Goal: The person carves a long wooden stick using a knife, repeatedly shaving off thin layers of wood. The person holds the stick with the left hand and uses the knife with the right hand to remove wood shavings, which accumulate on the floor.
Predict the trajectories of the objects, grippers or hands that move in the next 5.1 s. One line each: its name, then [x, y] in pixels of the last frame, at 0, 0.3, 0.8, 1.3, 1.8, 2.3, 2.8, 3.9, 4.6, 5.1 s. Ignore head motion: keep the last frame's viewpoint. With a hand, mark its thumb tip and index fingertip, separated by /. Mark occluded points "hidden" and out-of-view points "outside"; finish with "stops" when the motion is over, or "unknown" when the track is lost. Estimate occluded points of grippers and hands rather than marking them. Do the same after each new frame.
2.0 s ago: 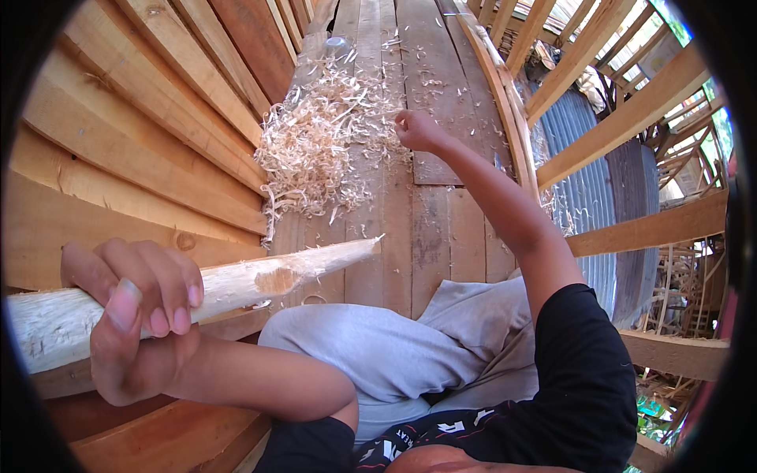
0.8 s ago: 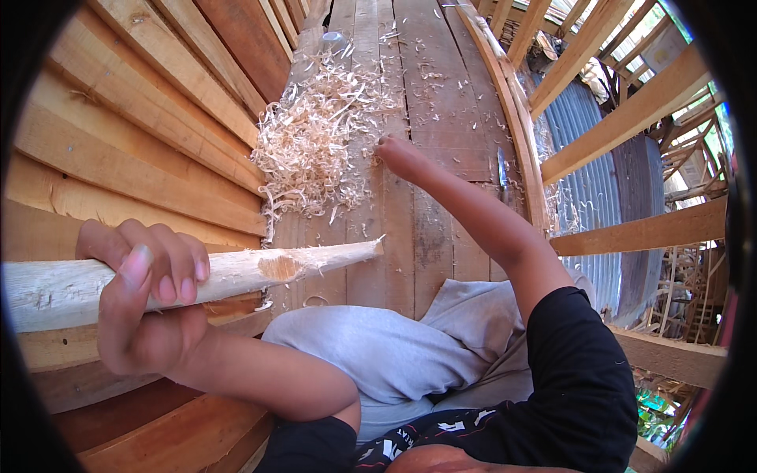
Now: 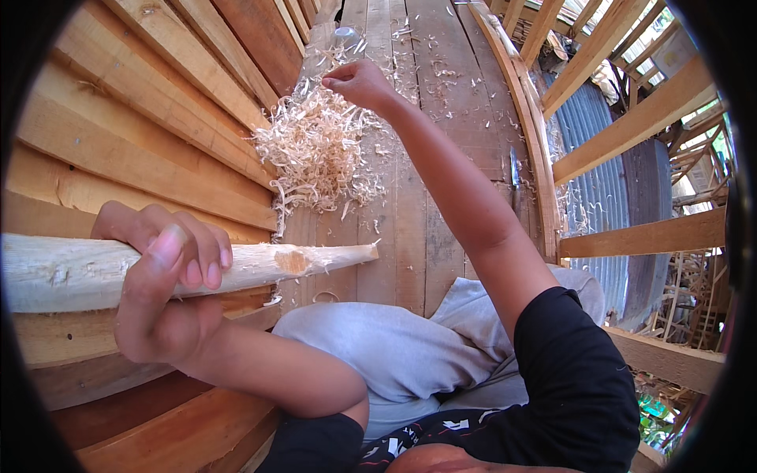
long pale wooden stick: [237, 266] [236, 264] [239, 261] [239, 242] [271, 192] [265, 199] [255, 205] [254, 196] [258, 198] [249, 217]
pile of curly wood shavings: [315, 144] [315, 144] [315, 144] [315, 144] [315, 144] [315, 144] [315, 144] [323, 120] [326, 129] [340, 142]
left hand: [157, 242]/[151, 242] [157, 237]/[153, 237] [157, 234]/[151, 238] [159, 233]/[149, 236] [178, 190]/[167, 206] [180, 199]/[168, 205] [173, 204]/[166, 207] [175, 192]/[165, 194] [174, 198]/[165, 213] [183, 186]/[172, 193]
right hand: [327, 85]/[331, 79] [394, 94]/[398, 88] [418, 122]/[430, 109] [448, 86]/[468, 81] [431, 67]/[438, 63] [446, 71]/[447, 68] [413, 68]/[419, 63] [363, 94]/[367, 87] [372, 84]/[374, 77] [471, 116]/[477, 113]

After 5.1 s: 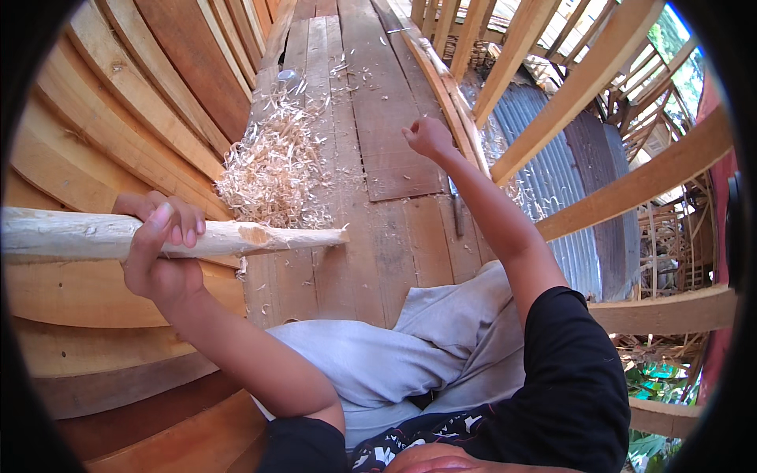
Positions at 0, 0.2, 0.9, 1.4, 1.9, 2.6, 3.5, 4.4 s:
long pale wooden stick: [208, 238] [209, 242] [180, 232] [217, 99] [320, 17] [247, 217] [246, 215] [235, 229]
carving knife: [455, 201] [455, 201] [416, 171] [410, 156] [389, 158] [372, 179] [375, 180] [344, 193]
left hand: [158, 214]/[149, 221] [158, 207]/[148, 220] [264, 202]/[243, 211] [353, 115]/[331, 114] [380, 55]/[365, 48] [315, 199]/[295, 193] [298, 197]/[276, 193] [277, 214]/[253, 208]
right hand: [409, 136]/[415, 134] [454, 189]/[462, 190] [427, 192]/[430, 180] [413, 178]/[411, 174] [396, 179]/[391, 173] [390, 182]/[387, 204] [392, 183]/[388, 201] [366, 187]/[373, 214]

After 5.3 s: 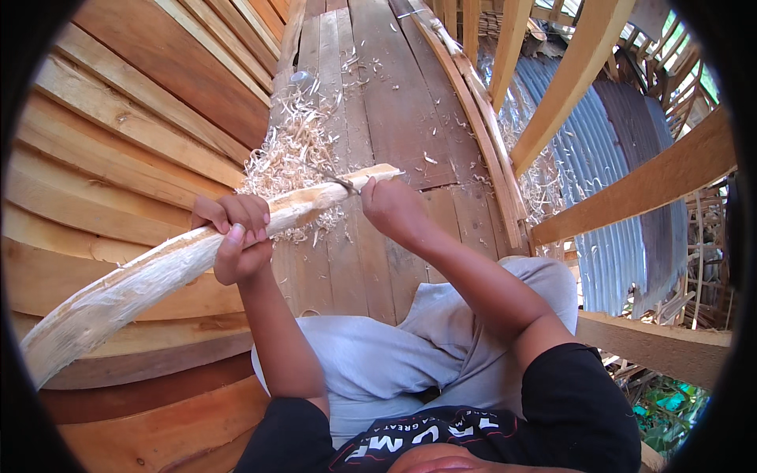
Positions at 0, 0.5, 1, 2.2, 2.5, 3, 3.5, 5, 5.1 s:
long pale wooden stick: [202, 253] [199, 255] [197, 254] [208, 244] [204, 248] [204, 250] [192, 257] [190, 237] [190, 238]
carving knife: [343, 183] [340, 190] [333, 194] [386, 172] [334, 191] [326, 194] [382, 191] [335, 196] [334, 196]
right hand: [370, 182]/[380, 207] [360, 186]/[370, 206] [358, 186]/[374, 209] [407, 170]/[410, 189] [360, 184]/[374, 208] [354, 187]/[367, 208] [394, 194]/[408, 205] [367, 194]/[378, 217] [366, 194]/[377, 218]

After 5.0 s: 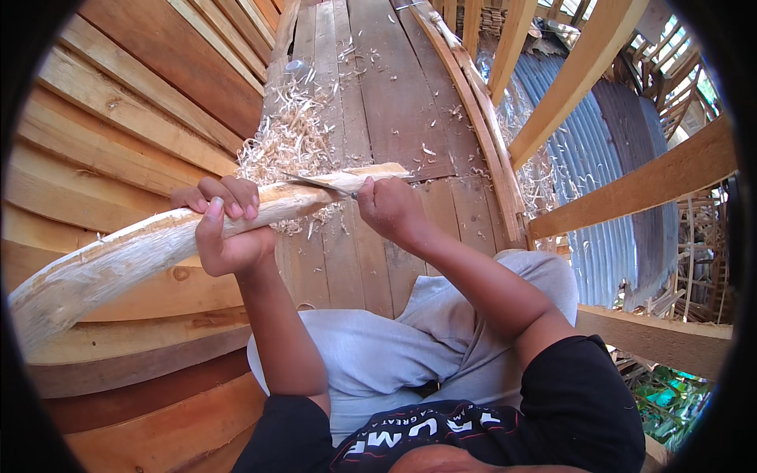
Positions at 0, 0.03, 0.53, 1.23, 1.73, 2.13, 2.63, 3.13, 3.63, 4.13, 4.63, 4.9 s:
long pale wooden stick: [183, 232] [183, 232] [205, 225] [214, 237] [208, 232] [208, 241] [209, 233] [200, 240] stops
carving knife: [332, 188] [330, 188] [363, 162] [338, 174] [385, 162] [361, 174] [389, 157] [356, 171] [370, 165] [391, 160] [364, 170] [373, 163]
left hand: [216, 209]/[204, 207] [215, 208]/[203, 208] [236, 200]/[221, 199] [246, 204]/[227, 201] [239, 200]/[222, 200] [244, 201]/[222, 201] [237, 197]/[219, 199] [229, 196]/[214, 202] [227, 196]/[214, 205] [230, 194]/[215, 198] [224, 198]/[209, 203] [225, 197]/[211, 203]
right hand: [366, 185]/[376, 209] [364, 186]/[375, 210] [380, 165]/[390, 193] [382, 165]/[389, 183] [398, 162]/[405, 182] [388, 167]/[395, 184] [401, 161]/[408, 179] [392, 161]/[399, 179] [387, 163]/[397, 182] [403, 164]/[410, 180] [388, 167]/[398, 184] [397, 161]/[405, 179]

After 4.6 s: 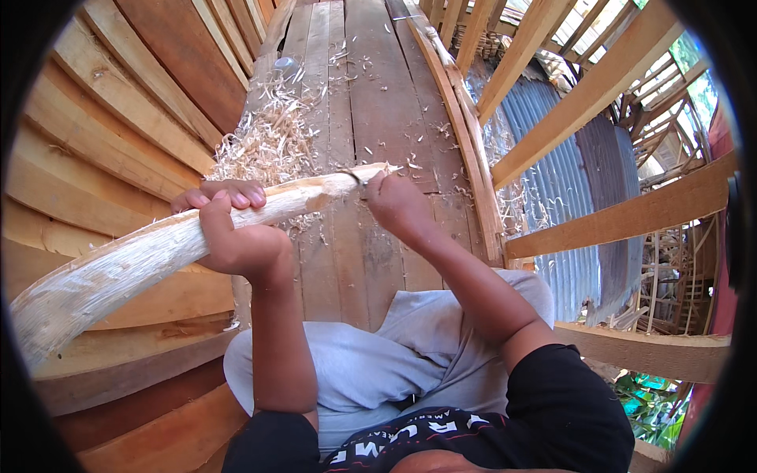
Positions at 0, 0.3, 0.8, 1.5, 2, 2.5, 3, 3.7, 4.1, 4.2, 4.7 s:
long pale wooden stick: [187, 236] [188, 237] [189, 237] [193, 228] [190, 234] [195, 236] [151, 235] [123, 116] [116, 169] [102, 201] [108, 225]
carving knife: [355, 177] [365, 171] [385, 171] [401, 169] [403, 176] [398, 172] [423, 193] hidden hidden hidden [400, 209]
left hand: [220, 194]/[201, 198] [220, 193]/[203, 198] [223, 194]/[205, 202] [228, 189]/[209, 194] [224, 192]/[205, 199] [233, 192]/[209, 198] [220, 197]/[187, 198] [308, 160]/[298, 168] [319, 202]/[302, 207] [296, 215]/[277, 222] [204, 209]/[192, 221]
right hand: [381, 177]/[387, 195] [391, 173]/[395, 191] [400, 173]/[404, 190] [416, 175]/[417, 187] [418, 180]/[419, 187] [414, 182]/[416, 187] [434, 184]/[434, 198] [429, 204]/[425, 211] [405, 211]/[403, 218] [397, 208]/[398, 218] [401, 212]/[398, 228]

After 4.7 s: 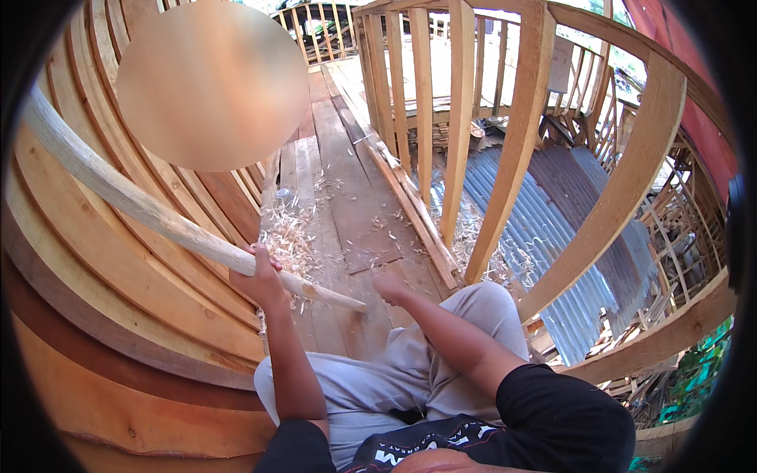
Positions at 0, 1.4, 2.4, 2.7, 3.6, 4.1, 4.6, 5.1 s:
long pale wooden stick: [213, 247] [237, 274] [262, 280] [266, 275] [247, 286] [231, 289] [234, 289] [239, 285]
carving knife: [373, 272] [330, 295] [351, 278] [358, 271] [336, 284] [354, 277] [344, 275] [354, 275]
left hand: [260, 244]/[254, 250] [251, 262]/[252, 267] [287, 280]/[278, 285] [288, 274]/[279, 279] [277, 277]/[272, 281] stops
right hand: [373, 273]/[376, 287] [343, 286]/[352, 301] [362, 276]/[369, 286] [370, 270]/[378, 283] [353, 274]/[363, 286] [361, 272]/[371, 281] stops

